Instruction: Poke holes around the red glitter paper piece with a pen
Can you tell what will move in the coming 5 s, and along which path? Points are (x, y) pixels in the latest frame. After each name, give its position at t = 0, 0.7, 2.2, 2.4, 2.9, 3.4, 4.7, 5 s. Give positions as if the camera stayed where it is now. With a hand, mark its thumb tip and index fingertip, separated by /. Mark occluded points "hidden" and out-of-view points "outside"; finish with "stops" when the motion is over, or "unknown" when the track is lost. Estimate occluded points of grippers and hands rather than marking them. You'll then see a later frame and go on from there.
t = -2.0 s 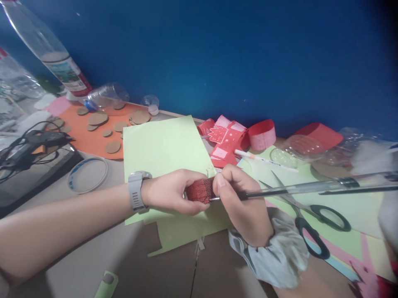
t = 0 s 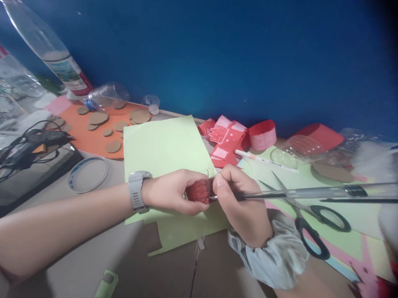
clear pen with black clip: (295, 194) (293, 194) (306, 188) (305, 191) (306, 195) (301, 190) stops
left hand: (208, 210)/(198, 199) (207, 210)/(198, 200) (206, 202)/(201, 206) (206, 202)/(200, 205) (207, 202)/(202, 205) (206, 204)/(202, 207) (208, 200)/(202, 206) (205, 203)/(202, 206)
right hand: (216, 181)/(224, 194) (216, 182)/(225, 195) (217, 181)/(225, 195) (217, 180)/(224, 194) (225, 174)/(231, 195) (220, 176)/(226, 192) stops

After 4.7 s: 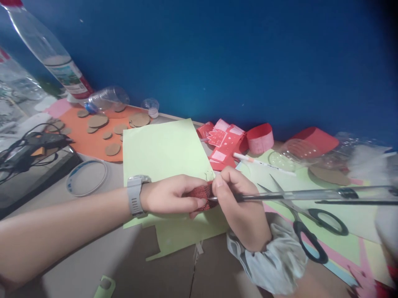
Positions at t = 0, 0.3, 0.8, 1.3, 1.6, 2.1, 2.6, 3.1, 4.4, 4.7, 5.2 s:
clear pen with black clip: (295, 195) (295, 193) (293, 193) (294, 195) (298, 195) (300, 196) (300, 194) (298, 194) (304, 194) (302, 194) (299, 198)
left hand: (206, 203)/(201, 209) (204, 206)/(200, 210) (202, 208)/(199, 209) (202, 208)/(199, 210) (203, 209)/(200, 210) (203, 209)/(200, 210) (203, 209)/(200, 210) (203, 211)/(200, 210) (204, 207)/(200, 211) (206, 202)/(201, 209) (204, 204)/(199, 210)

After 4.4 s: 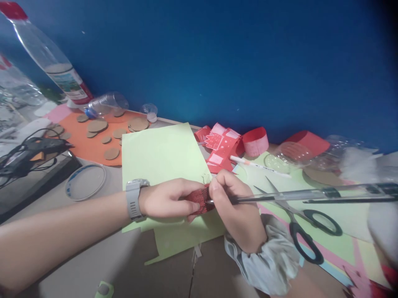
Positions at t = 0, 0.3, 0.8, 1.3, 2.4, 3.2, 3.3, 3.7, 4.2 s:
clear pen with black clip: (295, 195) (294, 196) (291, 199) (289, 201) (287, 201) (285, 199) (285, 197) (286, 199) (283, 201)

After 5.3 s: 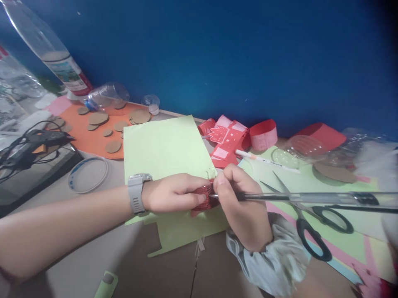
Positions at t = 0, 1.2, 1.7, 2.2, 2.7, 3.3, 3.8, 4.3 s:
clear pen with black clip: (297, 198) (295, 201) (294, 200) (293, 202) (294, 200) (294, 200) (309, 202) (305, 207)

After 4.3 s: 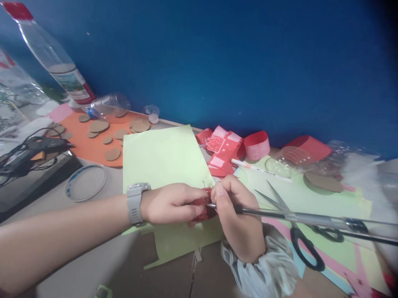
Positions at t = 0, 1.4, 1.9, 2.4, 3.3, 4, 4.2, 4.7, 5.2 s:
clear pen with black clip: (295, 218) (289, 215) (288, 215) (290, 212) (293, 220) (290, 216) (289, 215) stops

